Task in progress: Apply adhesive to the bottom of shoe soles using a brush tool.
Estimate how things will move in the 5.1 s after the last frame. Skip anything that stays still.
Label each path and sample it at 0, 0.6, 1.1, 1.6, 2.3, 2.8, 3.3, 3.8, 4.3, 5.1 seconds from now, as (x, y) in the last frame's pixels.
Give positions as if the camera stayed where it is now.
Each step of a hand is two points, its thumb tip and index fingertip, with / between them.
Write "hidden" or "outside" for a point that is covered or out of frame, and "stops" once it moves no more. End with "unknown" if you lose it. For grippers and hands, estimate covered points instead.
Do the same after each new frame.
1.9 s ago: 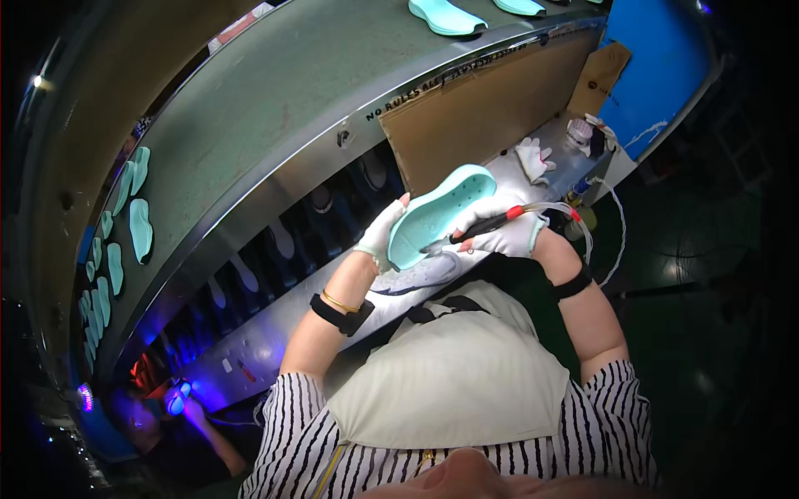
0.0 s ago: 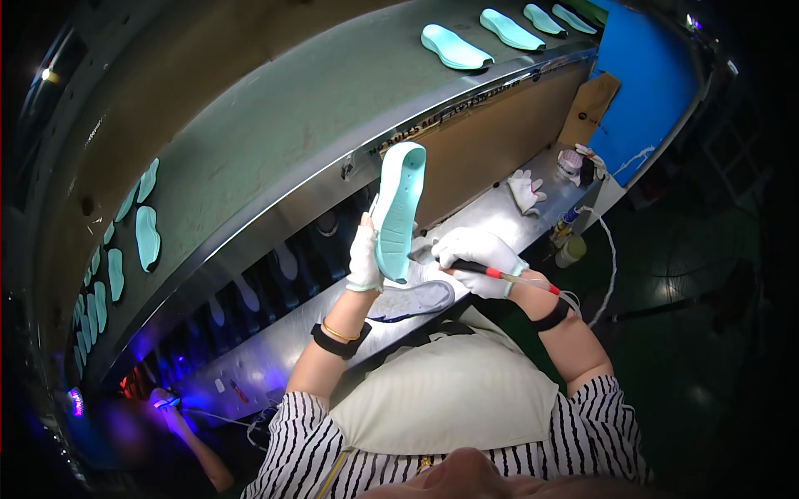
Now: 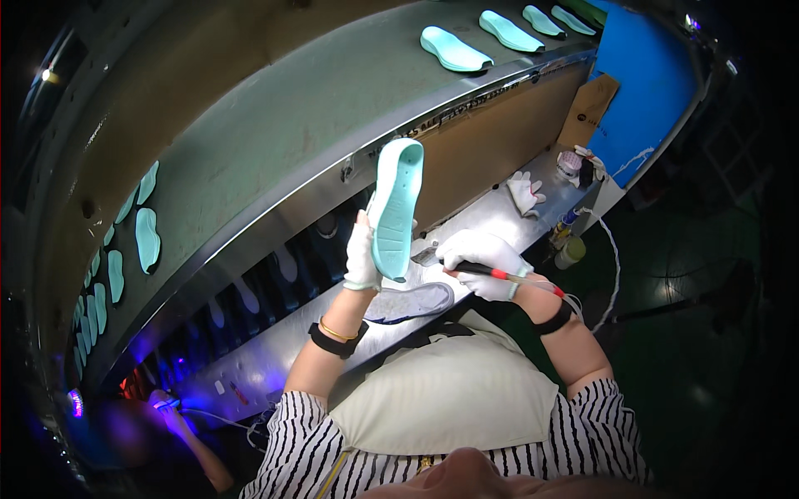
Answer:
mint green shoe sole: (397, 210) (379, 71) stops
mint green shoe sole: (147, 240) (147, 240) (149, 226) (247, 260) (431, 268) (417, 275) (416, 280) (390, 249) (397, 244) (419, 258)
black and red glue brush with hose: (474, 268) (490, 253) (441, 259) (465, 247) (492, 239) (457, 265) (463, 298) (469, 283) stops
left hand: (360, 211)/(397, 203) (325, 148)/(346, 143) (147, 261)/(142, 254) (172, 217)/(180, 235) (391, 230)/(429, 223) (383, 242)/(419, 230) (391, 277)/(429, 267) (349, 256)/(416, 231) (356, 241)/(427, 227) (412, 228)/(435, 244)
right hand: (456, 274)/(455, 269) (475, 260)/(477, 251) (427, 270)/(425, 260) (446, 255)/(447, 242) (465, 242)/(469, 228) (434, 270)/(436, 261) (445, 302)/(444, 296) (442, 292)/(445, 284) (441, 295)/(441, 287) (451, 303)/(448, 295)

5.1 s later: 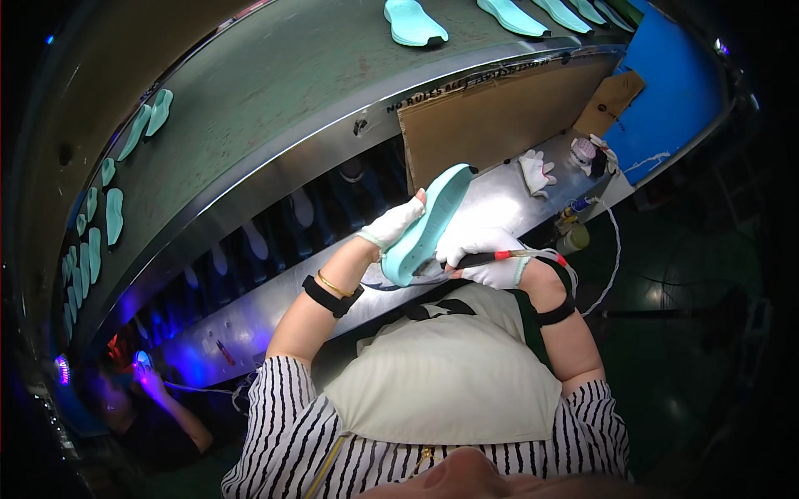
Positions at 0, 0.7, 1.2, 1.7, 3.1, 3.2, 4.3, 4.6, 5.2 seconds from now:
mint green shoe sole: (428, 225) (438, 242) (426, 229) (422, 216) (442, 194) (441, 194) (445, 222) (433, 208) (425, 214)
black and red glue brush with hose: (474, 259) (491, 211) (466, 255) (474, 259) (475, 259) (473, 262) (495, 243) (471, 265) (483, 236)
left hand: (421, 193)/(442, 212) (409, 217)/(451, 218) (387, 209)/(433, 200) (382, 198)/(428, 191) (392, 189)/(441, 190) (391, 188)/(443, 190) (412, 200)/(442, 214) (393, 200)/(439, 199) (390, 214)/(432, 206)
right hand: (458, 275)/(455, 266) (468, 205)/(474, 195) (447, 254)/(447, 247) (451, 258)/(452, 249) (452, 267)/(455, 259) (448, 269)/(451, 261) (474, 266)/(471, 253) (444, 268)/(447, 262) (455, 232)/(459, 227)

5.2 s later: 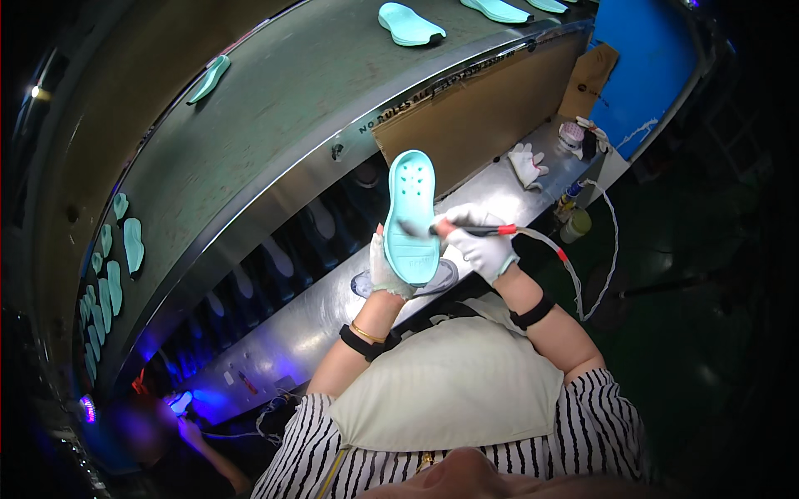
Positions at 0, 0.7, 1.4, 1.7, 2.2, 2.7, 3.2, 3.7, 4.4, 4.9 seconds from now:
mint green shoe sole: (411, 217) (411, 221) (405, 205) (405, 210) (388, 175) (363, 50) stops
mint green shoe sole: (134, 245) (134, 245) (134, 245) (134, 245) (134, 245) (134, 245) (133, 242) (157, 242) (403, 286) (411, 271)
black and red glue brush with hose: (468, 230) (461, 226) (468, 258) (489, 231) (506, 218) (495, 227) (449, 243) (452, 239) (463, 233) (446, 249)
left hand: (382, 223)/(421, 210) (377, 226)/(428, 217) (367, 211)/(409, 201) (366, 213)/(409, 202) (338, 173)/(392, 160) (306, 159)/(338, 150) (150, 271)/(145, 260) (126, 276)/(134, 268) (351, 237)/(400, 222) (355, 236)/(392, 215)
right hand: (441, 229)/(444, 225) (437, 229)/(442, 215) (451, 266)/(450, 261) (467, 236)/(469, 233) (483, 221)/(485, 217) (477, 234)/(479, 224) (434, 251)/(432, 241) (437, 247)/(437, 238) (439, 240)/(440, 225) (415, 260)/(414, 243)

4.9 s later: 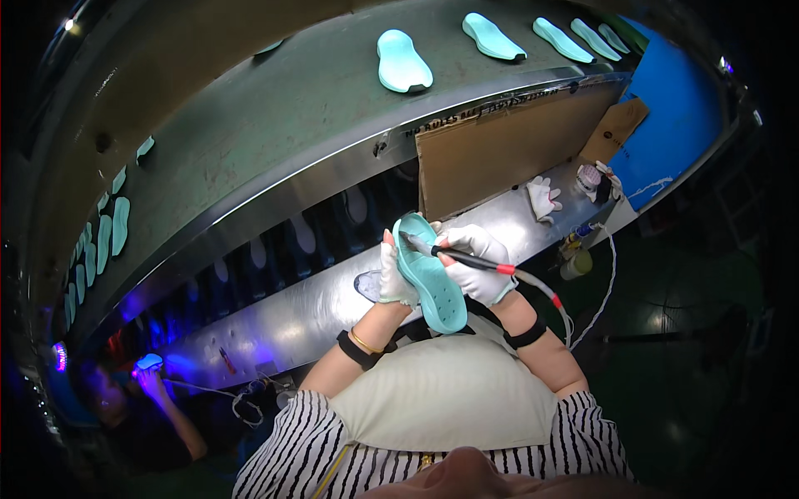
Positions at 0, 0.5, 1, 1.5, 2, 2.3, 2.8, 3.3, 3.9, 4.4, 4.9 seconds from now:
mint green shoe sole: (428, 273) (418, 284) (411, 249) (411, 234) (433, 245) (433, 249) (415, 252) (442, 256) (425, 242) (445, 230) (454, 213)
black and red glue brush with hose: (467, 258) (465, 293) (478, 282) (472, 284) (470, 288) (477, 280) (497, 258) (489, 250) (473, 283) (500, 263) (487, 289)
left hand: (379, 230)/(416, 217) (376, 233)/(434, 236) (371, 246)/(432, 234) (361, 230)/(433, 216) (414, 219)/(446, 233) (421, 220)/(444, 233) (387, 229)/(429, 232) (405, 233)/(448, 232) (387, 225)/(430, 216) (393, 223)/(444, 218) (405, 215)/(452, 209)
right hand: (436, 263)/(439, 247) (445, 298)/(445, 289) (452, 286)/(457, 279) (449, 292)/(449, 282) (451, 302)/(452, 294) (459, 294)/(459, 288) (477, 261)/(480, 248) (464, 249)/(467, 239) (453, 284)/(454, 276) (475, 267)/(476, 261) (464, 286)/(469, 278)

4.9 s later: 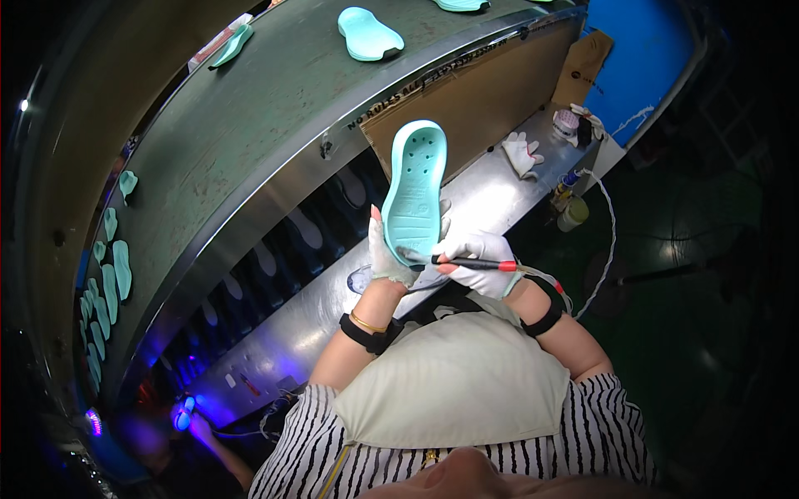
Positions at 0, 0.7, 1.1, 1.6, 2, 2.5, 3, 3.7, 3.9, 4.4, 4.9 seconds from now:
mint green shoe sole: (415, 193) (414, 198) (427, 212) (433, 228) (413, 210) (406, 212) (408, 224) (387, 208) (396, 206) (367, 170) (302, 68)
black and red glue brush with hose: (468, 263) (466, 259) (455, 256) (460, 248) (464, 234) (448, 240) (472, 199) (467, 262) (467, 232) (486, 229) (501, 226)
left hand: (370, 206)/(419, 188) (368, 201)/(418, 192) (380, 203)/(419, 206) (404, 209)/(431, 221) (379, 210)/(417, 197) (370, 217)/(410, 207) (371, 223)/(415, 216) (349, 217)/(386, 197) (356, 213)/(400, 197) (314, 172)/(382, 151) (283, 162)/(307, 146)
right hand: (443, 265)/(447, 256) (439, 264)/(441, 260) (433, 272)/(431, 256) (447, 273)/(440, 259) (440, 247)/(441, 241) (426, 244)/(427, 236) (448, 205)/(449, 195) (454, 269)/(450, 266) (442, 247)/(440, 239) (450, 234)/(458, 223) (478, 232)/(480, 218)

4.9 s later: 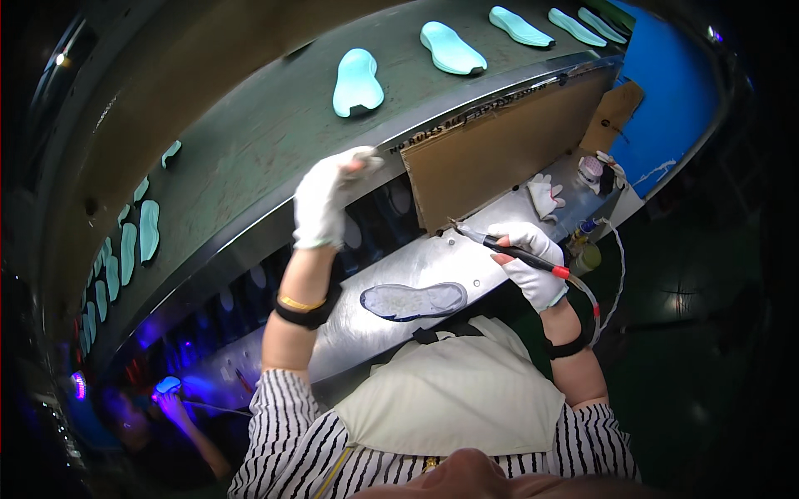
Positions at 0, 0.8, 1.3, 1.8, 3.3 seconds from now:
mint green shoe sole: (149, 230) (162, 233) (363, 319) (428, 286) (398, 260)
black and red glue brush with hose: (519, 254) (478, 255) (496, 256) (478, 244) (472, 304)
left hand: (334, 163)/(357, 154) (163, 242)/(158, 236) (325, 238)/(347, 264) (380, 246)/(431, 235) (356, 261)/(419, 237)
right hand: (498, 257)/(502, 245) (458, 259)/(459, 245) (472, 260)/(476, 249) (450, 246)/(456, 233) (443, 307)/(448, 302)

